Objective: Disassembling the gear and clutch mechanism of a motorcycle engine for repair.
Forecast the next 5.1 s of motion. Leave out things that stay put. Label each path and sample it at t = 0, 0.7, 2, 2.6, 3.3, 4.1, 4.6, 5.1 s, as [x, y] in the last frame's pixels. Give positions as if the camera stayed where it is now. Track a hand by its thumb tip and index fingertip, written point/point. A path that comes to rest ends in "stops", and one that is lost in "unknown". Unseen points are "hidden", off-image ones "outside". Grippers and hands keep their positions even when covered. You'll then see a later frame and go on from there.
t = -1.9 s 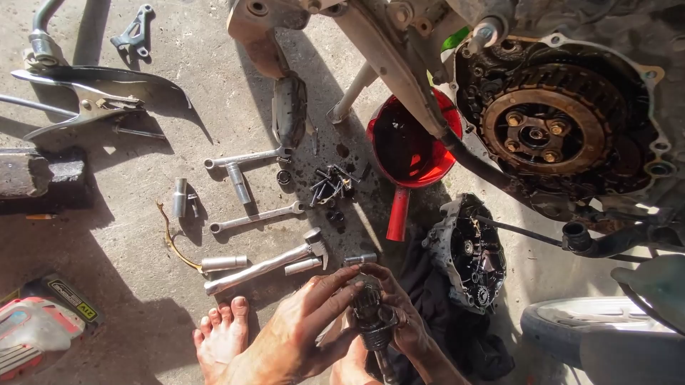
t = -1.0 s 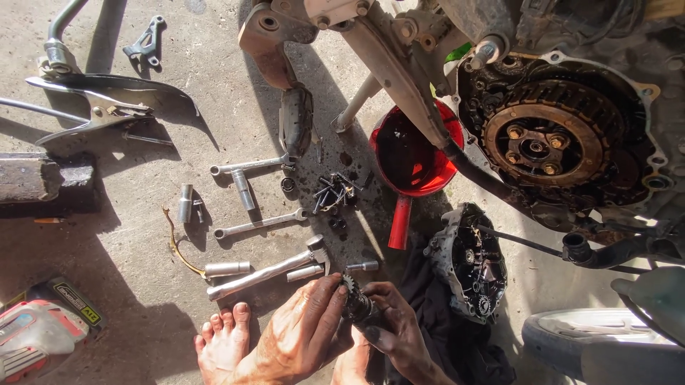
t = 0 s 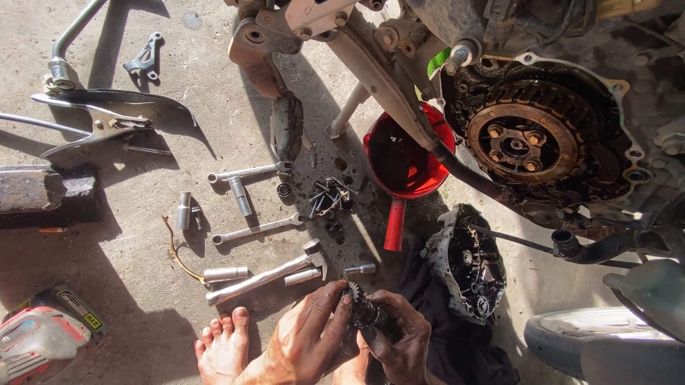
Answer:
metal kickstarter shaft with gear and coil spring: [368, 314] [367, 311] [360, 315] [351, 315] [357, 321] [357, 334] [354, 334] [346, 314]
left hand: [358, 333]/[344, 297] [362, 322]/[348, 286] [363, 339]/[342, 278] [348, 326]/[335, 275] [357, 345]/[342, 280] [354, 353]/[339, 289] [352, 351]/[342, 294] [346, 332]/[336, 287]
right hand: [363, 326]/[369, 300] [377, 312]/[360, 295] [372, 311]/[368, 281] [370, 321]/[342, 276] [376, 322]/[349, 281] [377, 339]/[343, 288] [372, 332]/[347, 293] [354, 322]/[353, 293]

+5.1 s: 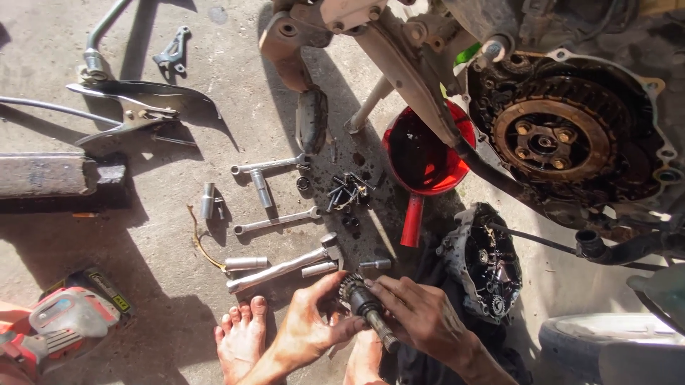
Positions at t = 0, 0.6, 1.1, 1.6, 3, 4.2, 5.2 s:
metal kickstarter shaft with gear and coil spring: [365, 304] [362, 297] [383, 304] [383, 308] [409, 284] [405, 285] [410, 294]
left hand: [366, 321]/[355, 278] [264, 316]/[248, 295] [343, 328]/[312, 279] [351, 286]/[370, 275] [412, 303]/[393, 270] [404, 305]/[391, 271] [409, 310]/[396, 293]
right hand: [373, 312]/[373, 284] [349, 309]/[368, 283] [367, 318]/[388, 287] [393, 326]/[384, 289] [437, 275]/[413, 270] [436, 268]/[405, 271] [441, 294]/[414, 278]

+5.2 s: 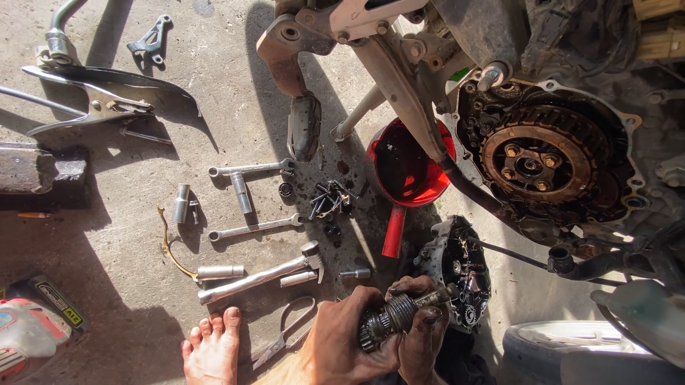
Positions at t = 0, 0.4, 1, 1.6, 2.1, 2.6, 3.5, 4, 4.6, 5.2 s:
metal kickstarter shaft with gear and coil spring: [400, 312] [397, 311] [398, 306] [397, 305] [396, 307] [397, 311] [392, 303] [396, 299] [383, 281] [350, 270]
left hand: [401, 330]/[387, 312] [393, 329]/[382, 305] [404, 330]/[386, 304] [394, 330]/[380, 301] [391, 328]/[382, 307] [399, 334]/[386, 310] [391, 325]/[382, 295] [397, 311]/[382, 287] [383, 277]/[368, 271] [347, 291]/[340, 272]
right hand: [432, 314]/[401, 294] [426, 308]/[400, 290] [428, 300]/[403, 286] [424, 298]/[404, 284] [427, 298]/[401, 288] [421, 312]/[399, 296] [412, 299]/[394, 290] [420, 292]/[402, 282] [405, 271]/[384, 269] [411, 271]/[398, 259]

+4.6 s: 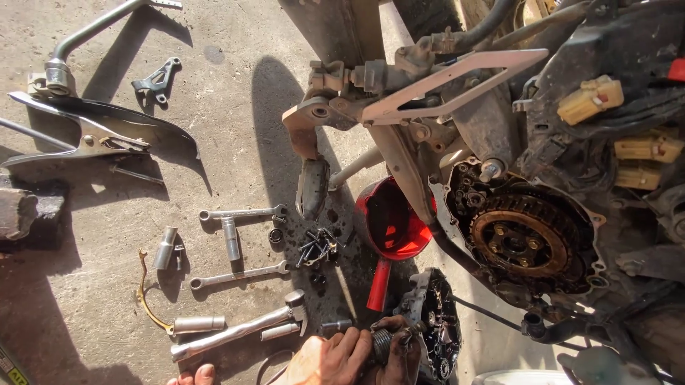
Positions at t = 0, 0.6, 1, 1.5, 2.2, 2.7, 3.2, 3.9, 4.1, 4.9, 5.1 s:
metal kickstarter shaft with gear and coil spring: [381, 344] [348, 332] [377, 362] [382, 360] [382, 360] [374, 351] [385, 366] [371, 366] [369, 363] [354, 360] [356, 363]
left hand: [383, 342]/[367, 334] [346, 355]/[338, 333] outside/[382, 351] outside/[383, 364] outside/[383, 366] outside/[370, 336] outside/[378, 344] outside/[369, 336] outside/[358, 339] outside/[347, 339] outside/[350, 342]
right hand: [402, 334]/[379, 330] [405, 333]/[390, 318] [387, 374]/[370, 337] [388, 374]/[378, 340] [388, 374]/[379, 342] [387, 345]/[378, 324] [389, 354]/[368, 342] [381, 355]/[359, 340] [399, 366]/[358, 339] outside/[371, 344] outside/[372, 350]

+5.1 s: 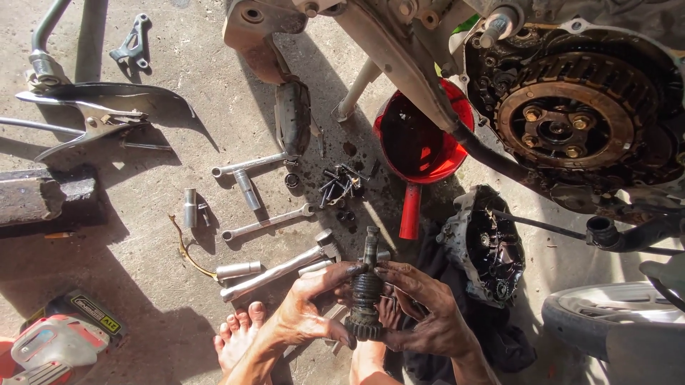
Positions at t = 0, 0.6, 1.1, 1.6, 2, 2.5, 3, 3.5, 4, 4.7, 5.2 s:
metal kickstarter shaft with gear and coil spring: [366, 287] [373, 312] [372, 318] [371, 318] [372, 314] [371, 314] [373, 316] [370, 300] [370, 295] [370, 305] [356, 291]
left hand: [346, 343]/[359, 267] [352, 373]/[371, 288] [349, 378]/[369, 296] [347, 375]/[367, 295] [350, 374]/[369, 291] [347, 376]/[364, 293] [354, 379]/[368, 293] [367, 351]/[365, 282] [366, 343]/[365, 277] [362, 354]/[364, 287] [358, 323]/[348, 271]
right hand: [371, 334]/[381, 272] [378, 351]/[390, 299] [377, 361]/[388, 306] [377, 359]/[387, 307] [376, 356]/[386, 300] [370, 355]/[382, 302] [374, 359]/[389, 303] [386, 320]/[378, 293] [377, 322]/[369, 312] [371, 332]/[366, 326] [362, 330]/[343, 311]

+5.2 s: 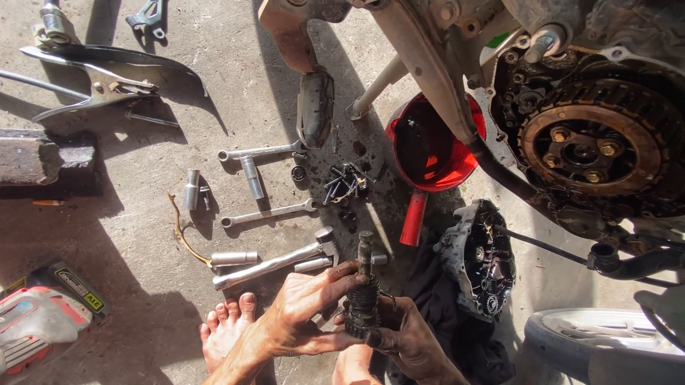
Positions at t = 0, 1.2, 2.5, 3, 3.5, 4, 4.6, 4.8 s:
metal kickstarter shaft with gear and coil spring: [363, 296] [355, 339] [360, 353] [359, 349] [357, 345] [358, 347] [355, 351] [353, 352]
left hand: [363, 329]/[359, 276] [347, 365]/[324, 348] [347, 376]/[344, 363] [347, 367]/[319, 364] [346, 367]/[325, 360] [349, 368]/[332, 362] [355, 370]/[342, 361] [353, 377]/[345, 360]
right hand: [366, 336]/[344, 314] [382, 348]/[377, 320] [375, 366]/[376, 334] [374, 359]/[375, 329] [399, 359]/[381, 324] [379, 357]/[377, 327] [376, 361]/[374, 332] [372, 361]/[372, 335]

